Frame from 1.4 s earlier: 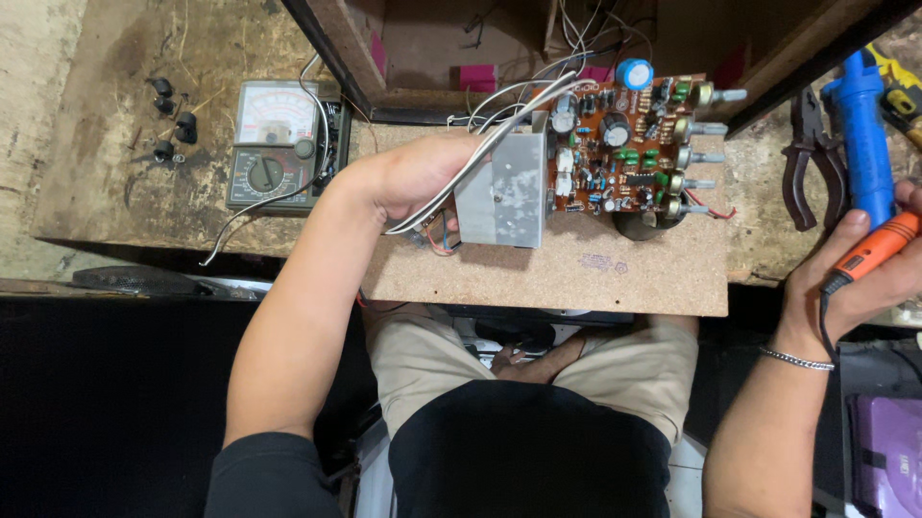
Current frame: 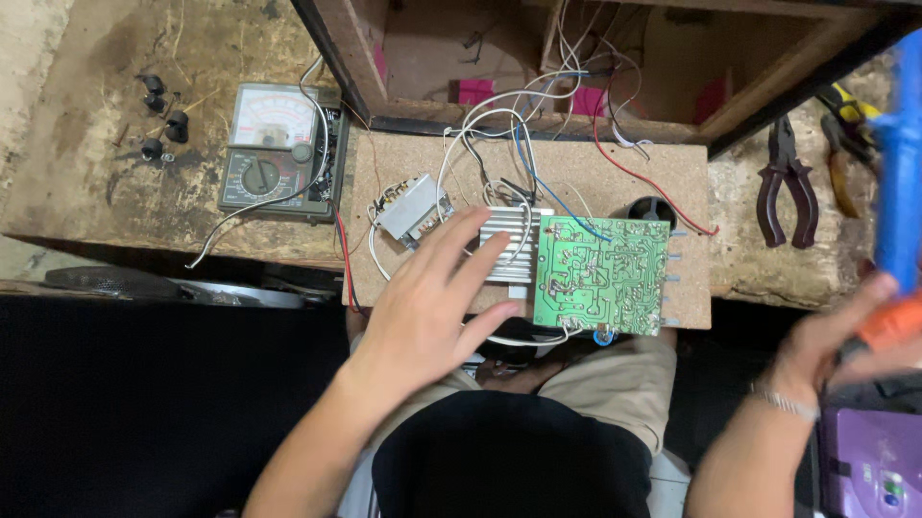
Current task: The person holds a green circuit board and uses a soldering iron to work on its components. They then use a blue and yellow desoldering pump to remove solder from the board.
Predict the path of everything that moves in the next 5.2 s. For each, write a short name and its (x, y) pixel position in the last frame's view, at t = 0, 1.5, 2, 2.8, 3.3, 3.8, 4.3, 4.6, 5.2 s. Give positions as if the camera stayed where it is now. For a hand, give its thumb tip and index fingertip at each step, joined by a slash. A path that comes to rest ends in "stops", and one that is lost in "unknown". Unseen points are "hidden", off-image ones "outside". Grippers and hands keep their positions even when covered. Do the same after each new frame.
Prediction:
orange-handled soldering iron: (900, 319) (763, 272) (763, 252) (761, 233) (761, 231) (762, 233) (762, 242) (839, 240) (749, 354)
blue and yellow desoldering pump: (902, 165) (314, 220) (317, 223) (321, 221) (320, 236) (321, 236) (305, 250) (276, 313) (641, 439)
left hand: (520, 304)/(505, 239) (321, 290)/(379, 158) (335, 289)/(389, 165) (339, 289)/(391, 166) (346, 309)/(395, 178) (348, 305)/(390, 171) (367, 313)/(410, 197) (381, 397)/(413, 278) (615, 446)/(633, 385)
right hand: (888, 289)/(907, 265) (824, 292)/(797, 253) (834, 259)/(795, 232) (832, 234)/(789, 210) (834, 231)/(791, 208) (833, 236)/(791, 209) (832, 245)/(791, 219) outside/(895, 232) (849, 456)/(785, 388)

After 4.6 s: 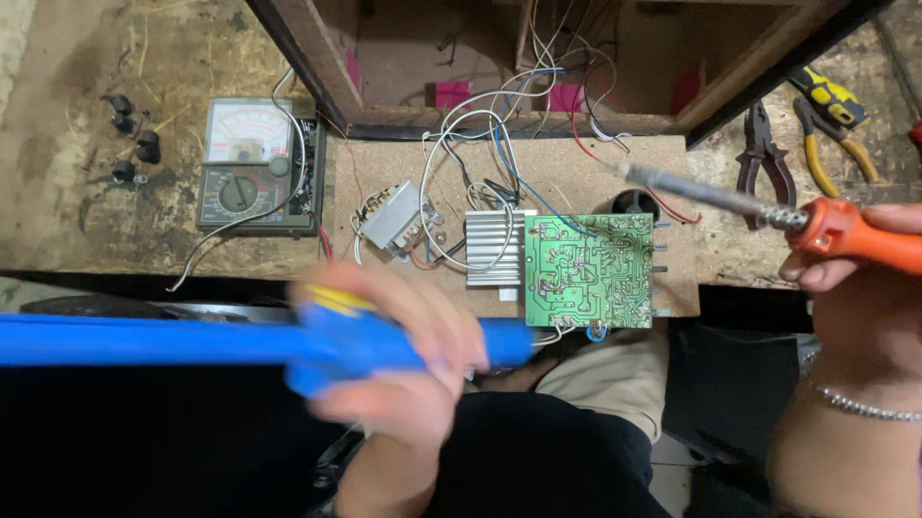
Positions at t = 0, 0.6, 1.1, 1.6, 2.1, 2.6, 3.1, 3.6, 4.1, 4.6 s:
orange-handled soldering iron: (821, 226) (741, 348) (777, 297) (731, 287) (728, 296) (718, 313) (717, 313) (723, 314) (861, 280) (641, 411)
blue and yellow desoldering pump: (259, 344) (642, 436) (623, 412) (249, 211) (294, 206) (302, 203) (305, 202) (279, 202) (655, 430) (619, 461)
left hand: (375, 422)/(400, 297) (616, 446)/(630, 383) (606, 431)/(617, 364) (275, 293)/(297, 135) (337, 276)/(355, 146) (342, 273)/(359, 146) (347, 269)/(366, 145) (327, 269)/(377, 171) (594, 451)/(587, 396) (646, 462)/(653, 434)
right hand: outside/(874, 214) (846, 445)/(779, 380) (858, 353)/(773, 306) (801, 315)/(771, 267) (786, 333)/(762, 290) (750, 363)/(736, 322) (747, 363)/(733, 319) (764, 365)/(751, 319) (846, 336)/(824, 340) (717, 511)/(663, 466)

